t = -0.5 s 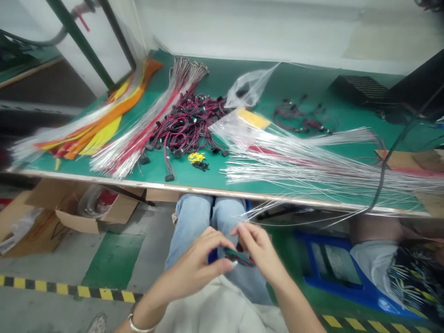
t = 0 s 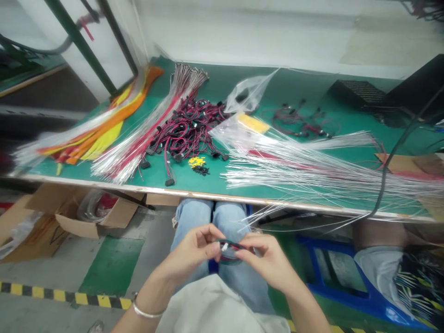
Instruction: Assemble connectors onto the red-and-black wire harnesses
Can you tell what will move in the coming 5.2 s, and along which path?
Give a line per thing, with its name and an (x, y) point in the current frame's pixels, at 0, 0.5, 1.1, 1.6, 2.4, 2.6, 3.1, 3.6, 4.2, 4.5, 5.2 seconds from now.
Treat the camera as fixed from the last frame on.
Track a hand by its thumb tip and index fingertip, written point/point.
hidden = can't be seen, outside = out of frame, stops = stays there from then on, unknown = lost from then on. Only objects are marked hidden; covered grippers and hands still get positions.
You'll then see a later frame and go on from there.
coiled red, black and green wire harness: (234, 249) (235, 249) (255, 254) (249, 269) (229, 234) (227, 248) (221, 230) (222, 228) (225, 224) (228, 233) (236, 235)
left hand: (224, 246)/(220, 243) (225, 238)/(226, 231) (232, 267)/(238, 238) (221, 256)/(225, 243) (231, 238)/(232, 239) (238, 244)/(228, 246) (230, 234)/(230, 228) (232, 233)/(233, 234) (233, 231)/(233, 236) (237, 247)/(235, 249) (244, 243)/(241, 247)
right hand: (234, 249)/(231, 254) (241, 254)/(232, 256) (266, 216)/(264, 226) (263, 233)/(249, 234) (238, 232)/(229, 228) (236, 231)/(228, 236) (236, 228)/(227, 235) (244, 225)/(228, 238) (243, 230)/(227, 240) (235, 235)/(222, 215) (254, 220)/(228, 209)

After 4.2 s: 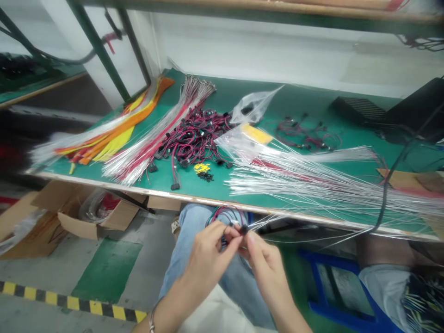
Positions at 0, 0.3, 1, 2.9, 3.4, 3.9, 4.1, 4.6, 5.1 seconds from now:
coiled red, black and green wire harness: (229, 229) (232, 238) (239, 241) (233, 254) (235, 250) (238, 246) (238, 248) (241, 252) (242, 250)
small yellow sleeve: hidden hidden hidden hidden hidden (200, 198) (232, 221) (238, 230) (239, 232)
left hand: (237, 237)/(236, 241) (240, 253)/(238, 254) (247, 249)/(243, 253) (232, 245)/(241, 245) (194, 163)/(196, 168) (208, 183)/(209, 183) (235, 217)/(230, 217) (239, 223)/(234, 225) (240, 224)/(235, 227)
right hand: (246, 236)/(231, 244) (239, 240)/(227, 220) (258, 227)/(233, 215) (231, 241)/(232, 257) unknown

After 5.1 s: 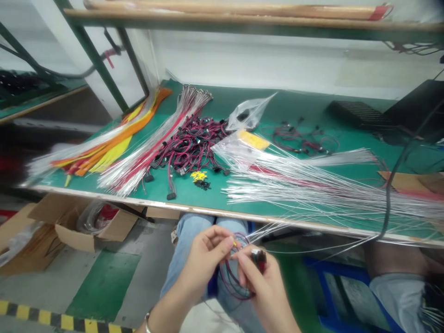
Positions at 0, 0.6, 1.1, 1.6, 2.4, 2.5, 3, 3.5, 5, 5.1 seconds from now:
coiled red, black and green wire harness: (238, 267) (237, 271) (236, 267) (233, 262) (241, 259) (241, 260) (243, 267) (242, 268) (249, 264) (247, 261)
small yellow sleeve: (234, 246) hidden hidden (239, 279) (256, 278) (257, 281) (256, 292) (255, 295) (256, 259) (243, 262)
small black sleeve: hidden hidden hidden hidden (199, 181) (217, 198) (238, 242) (237, 246) hidden hidden
left hand: (236, 239)/(231, 240) (238, 245)/(236, 236) (224, 243)/(226, 251) (228, 243)/(238, 233) (212, 181)/(213, 181) (219, 193)/(222, 194) (241, 234)/(238, 234) (241, 236)/(238, 234) unknown
right hand: (237, 253)/(232, 263) (237, 251)/(236, 249) (230, 263)/(237, 276) (229, 241)/(230, 254) (242, 240)/(244, 251) (241, 240)/(246, 254) (241, 246)/(247, 264) (243, 246)/(248, 261) (254, 247)/(253, 257) (243, 248)/(245, 256)

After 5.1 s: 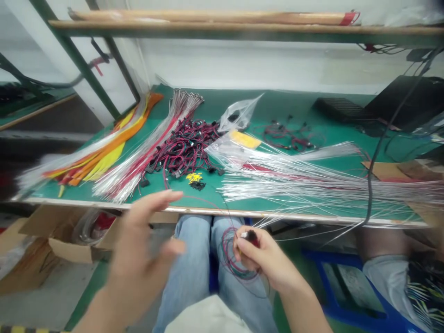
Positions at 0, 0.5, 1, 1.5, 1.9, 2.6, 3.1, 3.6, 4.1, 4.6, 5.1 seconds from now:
coiled red, black and green wire harness: (240, 252) (265, 229) (226, 251) (220, 265) (214, 260) (239, 249) (230, 249) (227, 247) (229, 241) stops
small yellow sleeve: (237, 253) (180, 270) (214, 281) (211, 287) (208, 293) (247, 235) (235, 242) (232, 243) (236, 245) (235, 238) (238, 238)
left hand: (177, 238)/(166, 197) (157, 251)/(166, 257) (204, 266)/(205, 268) (202, 255)/(211, 257) (190, 236)/(200, 237) unknown
right hand: (236, 239)/(239, 247) (283, 205)/(281, 209) (217, 269)/(208, 262) (211, 258)/(209, 253) (203, 273)/(208, 280) (241, 220)/(241, 234) (237, 215)/(234, 221) (238, 213)/(224, 218) (242, 211)/(225, 218) (241, 212)/(222, 213) (240, 214)/(219, 215)

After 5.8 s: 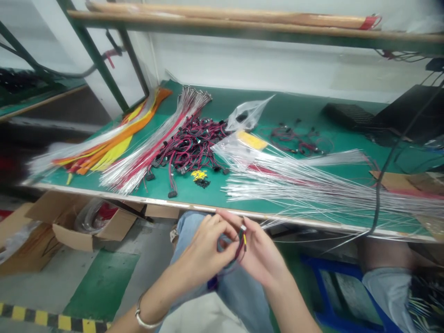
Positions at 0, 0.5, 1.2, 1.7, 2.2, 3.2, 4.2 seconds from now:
coiled red, black and green wire harness: (232, 245) (236, 239) (238, 241) (238, 240) (238, 240) (241, 240) (244, 241)
small yellow sleeve: (244, 240) (244, 238) (245, 242) (243, 241) (245, 241) (246, 241) (252, 245)
left hand: (233, 240)/(233, 242) (236, 240)/(241, 238) (241, 240)/(241, 235) (240, 235)/(238, 238) (240, 235)/(242, 239) (242, 237)/(246, 237) (246, 241)/(250, 241)
right hand: (242, 217)/(224, 212) (250, 215)/(230, 207) (250, 215)/(229, 207) (251, 215)/(228, 206) (253, 215)/(231, 206) (256, 215)/(234, 206) (264, 218)/(236, 206)

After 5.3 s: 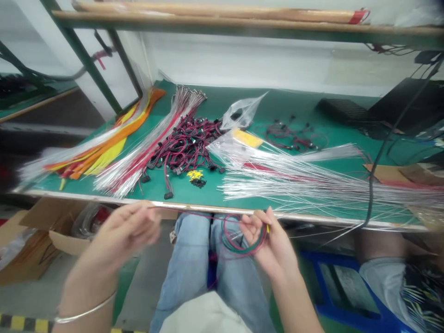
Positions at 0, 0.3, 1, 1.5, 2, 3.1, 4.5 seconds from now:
coiled red, black and green wire harness: (246, 235) (235, 244) (212, 248) (222, 247) (226, 251) (232, 245) (227, 246)
small black sleeve: hidden hidden hidden hidden (200, 182) (228, 231) hidden
right hand: (263, 207)/(267, 223) (249, 215)/(243, 223) (221, 237)/(221, 246) (224, 236)/(226, 248) (235, 233)/(232, 243) (231, 229)/(232, 242) (225, 232)/(226, 244)

